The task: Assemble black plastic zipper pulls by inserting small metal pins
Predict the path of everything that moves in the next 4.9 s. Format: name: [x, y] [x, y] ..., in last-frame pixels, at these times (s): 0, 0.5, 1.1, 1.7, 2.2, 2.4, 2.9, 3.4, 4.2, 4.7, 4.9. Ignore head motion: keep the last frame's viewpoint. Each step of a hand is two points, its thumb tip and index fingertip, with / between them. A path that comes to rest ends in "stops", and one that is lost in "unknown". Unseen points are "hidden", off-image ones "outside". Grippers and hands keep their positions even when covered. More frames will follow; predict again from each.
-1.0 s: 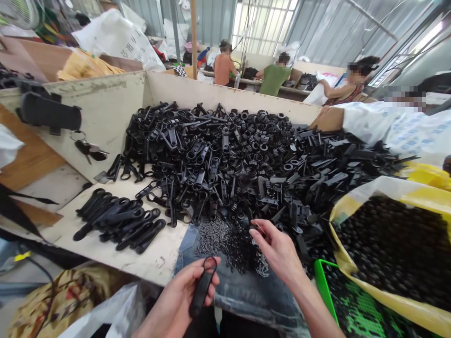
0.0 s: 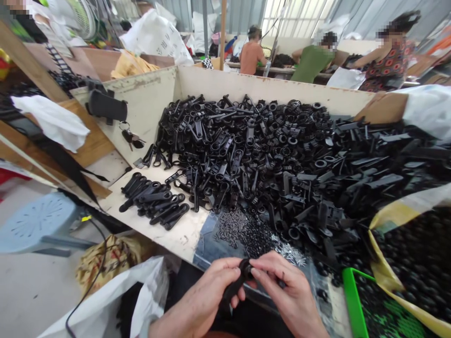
black plastic zipper pull: [235, 284] [240, 277] [248, 295] [231, 283] [227, 282] [225, 286] [226, 302] [227, 246] [238, 245] [225, 246] [226, 245]
thin metal pin tool: hidden hidden hidden [265, 272] [257, 268] [252, 270] [252, 262] [252, 256] hidden hidden hidden
black plastic ring insert: [247, 269] [246, 269] [253, 290] hidden hidden hidden hidden hidden hidden hidden hidden
left hand: [243, 270]/[248, 271] [254, 272]/[258, 274] [256, 296]/[266, 286] [235, 295]/[236, 287] [241, 285]/[231, 268] [240, 290]/[231, 273] [239, 300]/[240, 298] [228, 244]/[228, 252] [239, 246]/[239, 253] [244, 245]/[237, 253] [241, 242]/[235, 249]
right hand: [255, 268]/[249, 269] [253, 272]/[249, 270] [260, 294]/[261, 272] [241, 269]/[233, 264] [236, 270]/[229, 259] [236, 274]/[227, 261] [241, 294]/[233, 271] [254, 257]/[250, 262] [263, 254]/[255, 257] [252, 252]/[246, 257] [252, 247]/[245, 250]

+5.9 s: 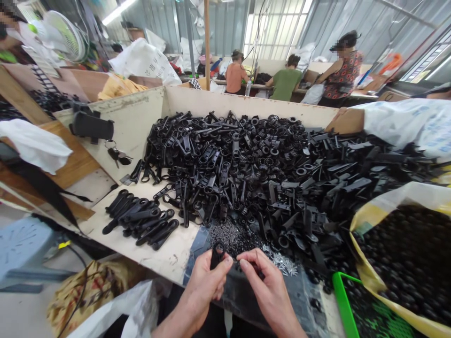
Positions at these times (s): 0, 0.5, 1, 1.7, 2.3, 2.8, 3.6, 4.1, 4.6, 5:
black plastic zipper pull: [216, 257] [217, 258] [220, 260] [223, 269] [219, 267] [219, 267] [220, 274] [222, 282] [227, 289] [229, 290]
thin metal pin tool: [257, 259] [256, 260] [260, 260] [261, 268] [262, 275] hidden hidden hidden hidden hidden
left hand: [235, 251]/[228, 262] [235, 252]/[228, 263] [237, 255]/[230, 265] [239, 263]/[220, 276] [239, 264]/[233, 270] [237, 260]/[232, 269] [239, 267]/[235, 279] [239, 274]/[229, 290] [244, 306]/[243, 290] [238, 309]/[236, 285]
right hand: [242, 258]/[236, 264] [242, 259]/[236, 265] [240, 259]/[237, 264] [244, 269]/[239, 267] [243, 269]/[241, 272] [240, 264]/[239, 267] [243, 274]/[239, 277] [245, 283]/[237, 276] [248, 281]/[245, 279] [242, 284]/[235, 284]

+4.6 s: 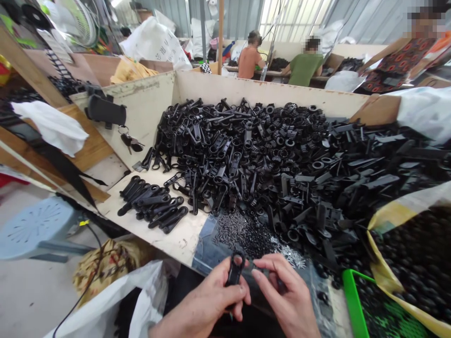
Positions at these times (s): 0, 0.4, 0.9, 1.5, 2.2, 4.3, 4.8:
black plastic zipper pull: [235, 274] [236, 275] [237, 271] [231, 264] [228, 263] hidden hidden
left hand: [252, 291]/[250, 276] [244, 293]/[243, 271] [236, 282]/[240, 266] [235, 265]/[240, 265] [233, 262]/[237, 258] [136, 203]/[157, 201] unknown
right hand: [256, 269]/[253, 267] [250, 271]/[243, 270] [248, 270]/[243, 280] [247, 275]/[234, 265] [255, 281]/[238, 267] unknown

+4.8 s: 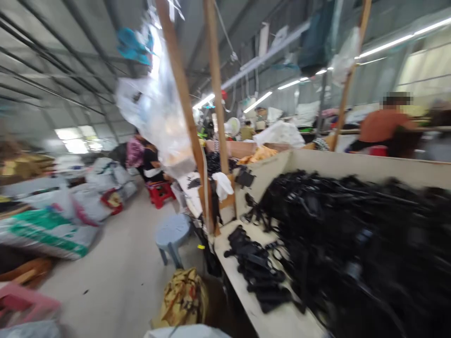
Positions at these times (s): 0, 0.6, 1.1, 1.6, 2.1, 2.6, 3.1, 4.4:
black plastic zipper pull: hidden outside outside outside outside outside [260, 261] hidden
thin metal pin tool: hidden hidden hidden hidden outside outside [364, 314] outside

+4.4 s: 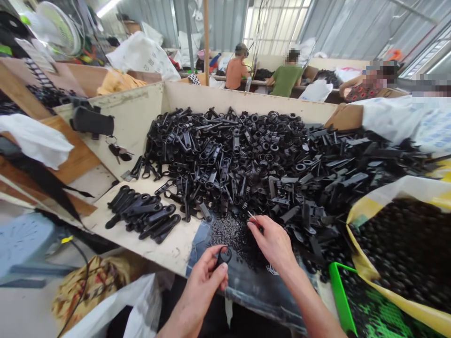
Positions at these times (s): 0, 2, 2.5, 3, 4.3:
black plastic zipper pull: [223, 260] [248, 244] [243, 260] [237, 278] [237, 292]
left hand: [229, 260]/[226, 249] [234, 230]/[238, 236] unknown

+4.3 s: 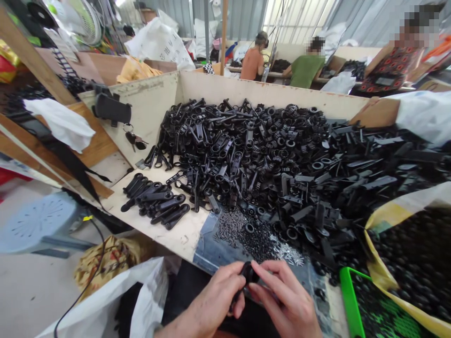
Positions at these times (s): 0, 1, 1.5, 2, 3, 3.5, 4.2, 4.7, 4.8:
black plastic zipper pull: [243, 282] hidden hidden hidden [210, 284] [236, 248] [219, 245] [220, 268] [216, 264]
thin metal pin tool: hidden hidden hidden hidden hidden [265, 255] [243, 243] [249, 243] [250, 244]

